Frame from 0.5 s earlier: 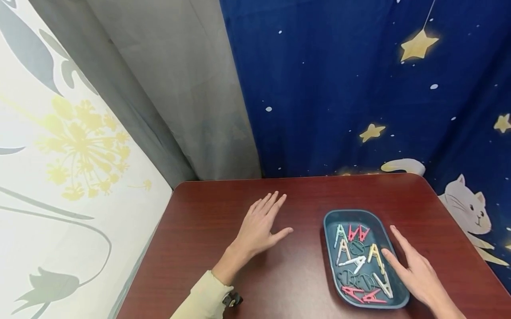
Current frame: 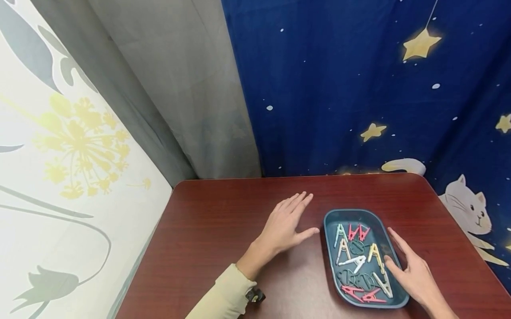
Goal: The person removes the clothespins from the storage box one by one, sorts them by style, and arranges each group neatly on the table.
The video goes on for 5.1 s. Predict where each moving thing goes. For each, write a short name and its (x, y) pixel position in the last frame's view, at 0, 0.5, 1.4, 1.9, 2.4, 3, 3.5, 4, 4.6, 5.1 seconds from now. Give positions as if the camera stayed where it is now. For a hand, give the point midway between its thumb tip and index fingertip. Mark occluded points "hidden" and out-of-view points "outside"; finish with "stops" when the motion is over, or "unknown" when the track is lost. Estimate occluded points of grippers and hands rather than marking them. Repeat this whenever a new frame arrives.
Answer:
left hand: (311, 212) (333, 213) (362, 224) (369, 228) (373, 237) (374, 244) (375, 248) (373, 249) (375, 242) (377, 240)

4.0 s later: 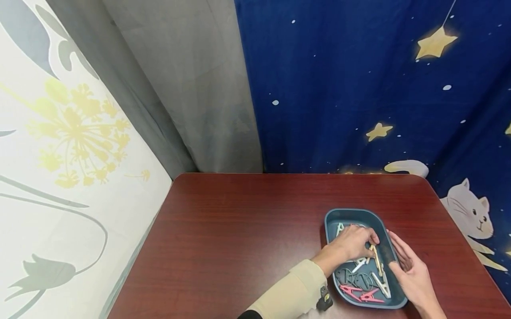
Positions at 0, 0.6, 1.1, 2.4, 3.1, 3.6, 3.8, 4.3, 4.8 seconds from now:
yellow clothespin: (374, 253) (375, 248) (376, 246) (346, 209) (309, 201) (293, 206) (290, 208) stops
left hand: (373, 249) (375, 243) (377, 240) (338, 202) (299, 197) (283, 203) (279, 205) (277, 209) (277, 209)

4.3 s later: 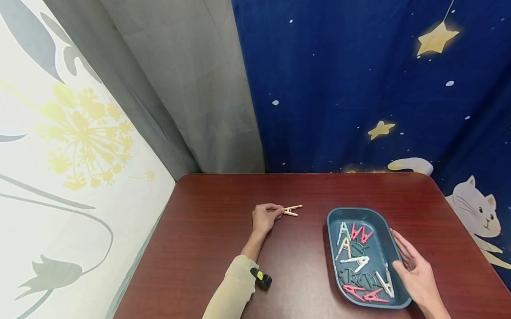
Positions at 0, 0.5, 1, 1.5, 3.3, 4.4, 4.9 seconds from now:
left hand: (279, 209) (280, 209) (280, 208) (276, 203) (359, 213) (375, 245) (371, 254)

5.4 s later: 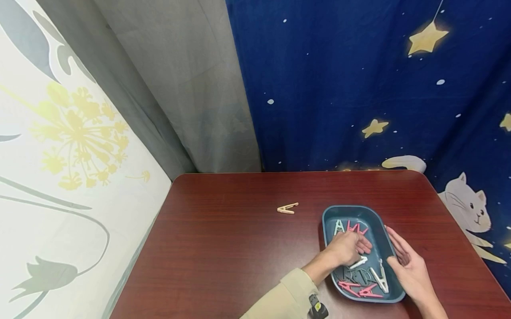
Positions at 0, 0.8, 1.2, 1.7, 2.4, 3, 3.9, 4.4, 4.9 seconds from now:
white clothespin: (360, 261) (365, 262) (365, 261) (368, 260) (370, 253) (370, 247) (376, 239) (372, 232) (350, 213)
left hand: (362, 254) (368, 261) (367, 263) (370, 262) (372, 252) (372, 242) (370, 236) (366, 228) (340, 211)

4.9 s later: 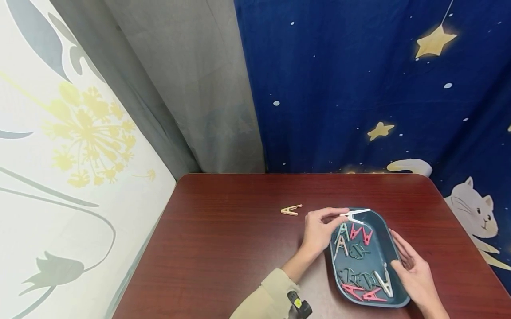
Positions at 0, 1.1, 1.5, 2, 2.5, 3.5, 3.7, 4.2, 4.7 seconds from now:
white clothespin: (354, 215) (299, 218) (296, 223) stops
left hand: (345, 214) (288, 218) (284, 223) (283, 224) (282, 224) (283, 225) (283, 225) (281, 222) (282, 200)

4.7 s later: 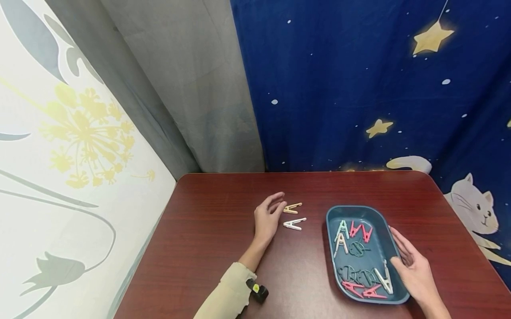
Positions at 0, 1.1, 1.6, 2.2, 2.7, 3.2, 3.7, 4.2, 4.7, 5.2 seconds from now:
left hand: (281, 199) (358, 215) (376, 240) (384, 259) (385, 268) (386, 272) (387, 273) (390, 274) (393, 283) (393, 291)

